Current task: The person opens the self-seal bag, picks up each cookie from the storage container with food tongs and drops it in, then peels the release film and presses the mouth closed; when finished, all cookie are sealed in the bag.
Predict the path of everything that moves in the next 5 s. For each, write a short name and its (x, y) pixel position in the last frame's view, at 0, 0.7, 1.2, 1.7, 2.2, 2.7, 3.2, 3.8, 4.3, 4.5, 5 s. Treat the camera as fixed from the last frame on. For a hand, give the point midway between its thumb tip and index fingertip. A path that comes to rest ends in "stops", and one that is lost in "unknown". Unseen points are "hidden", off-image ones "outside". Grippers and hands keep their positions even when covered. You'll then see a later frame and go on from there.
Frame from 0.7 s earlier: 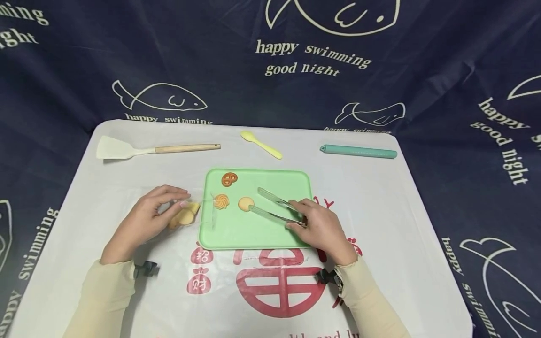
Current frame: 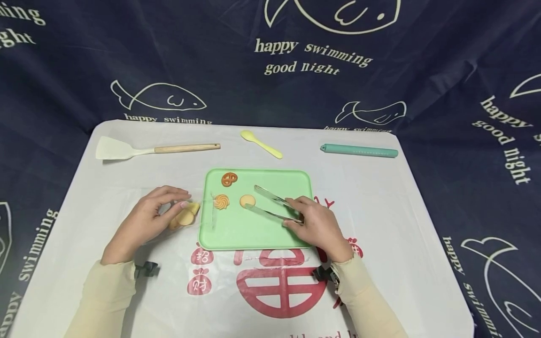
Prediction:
metal food tongs: (289, 211) (289, 209) (285, 208) (276, 209) (235, 212) (235, 208) (265, 190) (271, 189) (280, 193) (270, 188) (283, 198)
plain round cookie: (248, 201) (248, 197) (248, 197) (239, 199) (194, 208) (187, 206) hidden hidden hidden hidden hidden
right hand: (289, 212) (288, 208) (284, 207) (276, 210) (234, 214) (234, 209) (263, 188) (270, 189) (278, 193) (270, 188) (281, 197)

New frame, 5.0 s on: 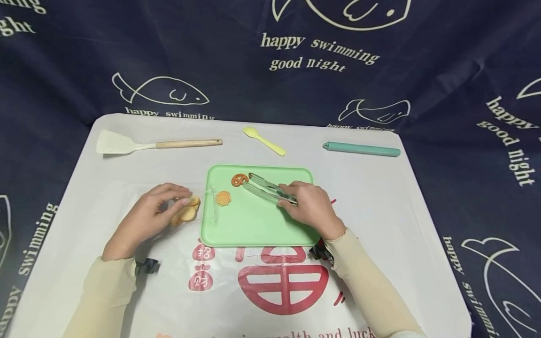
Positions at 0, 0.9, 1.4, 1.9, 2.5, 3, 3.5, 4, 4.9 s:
metal food tongs: (286, 195) (279, 188) (285, 190) (280, 184) (282, 192) (278, 193) (281, 193) (274, 193) (271, 195)
brown pretzel-shaped cookie: (239, 179) (239, 180) (241, 179) (240, 180) (238, 185) (237, 184) (235, 187) (233, 185) (230, 188)
right hand: (284, 195) (278, 187) (282, 192) (277, 183) (280, 193) (277, 191) (281, 192) (272, 193) (270, 196)

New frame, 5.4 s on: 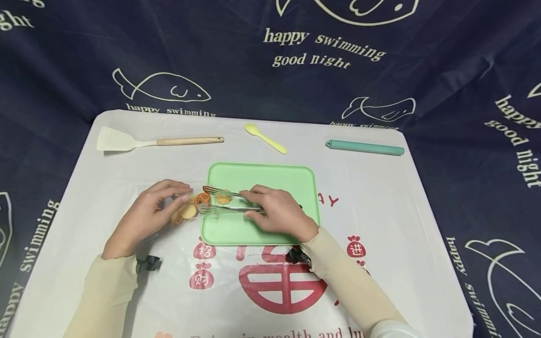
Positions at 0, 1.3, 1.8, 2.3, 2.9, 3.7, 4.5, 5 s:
metal food tongs: (248, 203) (268, 202) (268, 200) (295, 199) (295, 199) (256, 207) (230, 204) (312, 210)
orange swirl cookie: (223, 197) (223, 197) (228, 195) (254, 190) (255, 185) (214, 203) (184, 202) hidden
right hand: (246, 205) (267, 203) (268, 202) (295, 201) (294, 198) (257, 210) (231, 205) (311, 202)

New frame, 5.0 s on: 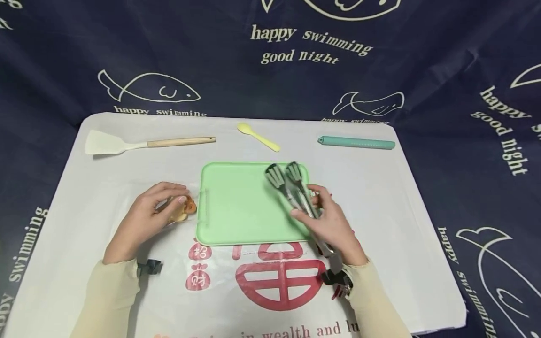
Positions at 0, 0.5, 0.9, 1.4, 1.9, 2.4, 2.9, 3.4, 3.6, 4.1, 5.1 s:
metal food tongs: (304, 207) (338, 209) (334, 212) stops
thin clear release film strip: hidden hidden hidden hidden hidden hidden hidden hidden hidden (219, 206) (374, 220)
left hand: (190, 197) (189, 197) (188, 198) (189, 199) (190, 181) (199, 180) (202, 183) (207, 188) (208, 190) (204, 191) (198, 180)
right hand: (304, 198) (346, 197) (344, 194) (206, 219) (194, 222) (194, 225) (209, 219) (210, 184) (208, 186) (223, 187) (394, 214)

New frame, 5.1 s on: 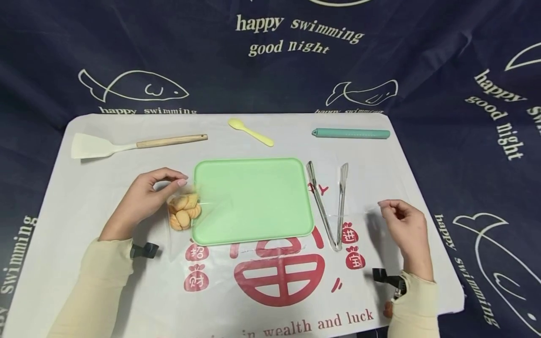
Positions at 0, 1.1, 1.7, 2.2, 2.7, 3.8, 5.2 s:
clear self-seal bag of cookies: (185, 208) (195, 200) (185, 204) (179, 207) (178, 210) (211, 200) (265, 175)
left hand: (189, 180) (213, 207) (190, 202) (181, 210) (172, 202) (187, 183) (228, 155)
right hand: (390, 206) (275, 190) (208, 175) (193, 182) (192, 178) (245, 193) (303, 152)

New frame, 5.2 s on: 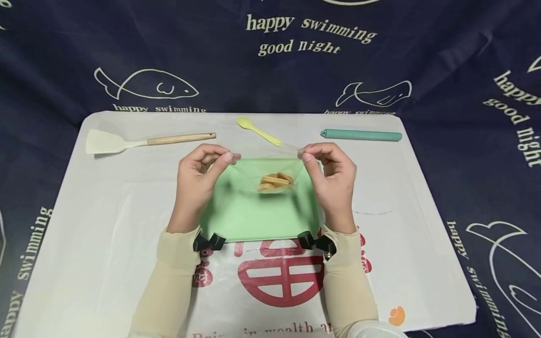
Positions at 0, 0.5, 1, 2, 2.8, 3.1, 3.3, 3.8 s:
clear self-seal bag of cookies: (271, 176) (264, 176) (265, 174) (263, 176) (263, 178) (250, 184) (220, 203) (167, 213)
left hand: (235, 155) (227, 152) (238, 153) (237, 156) (235, 159) (220, 168) (182, 197) (137, 183)
right hand: (310, 153) (308, 153) (307, 149) (302, 156) (303, 162) (289, 169) (261, 189) (199, 182)

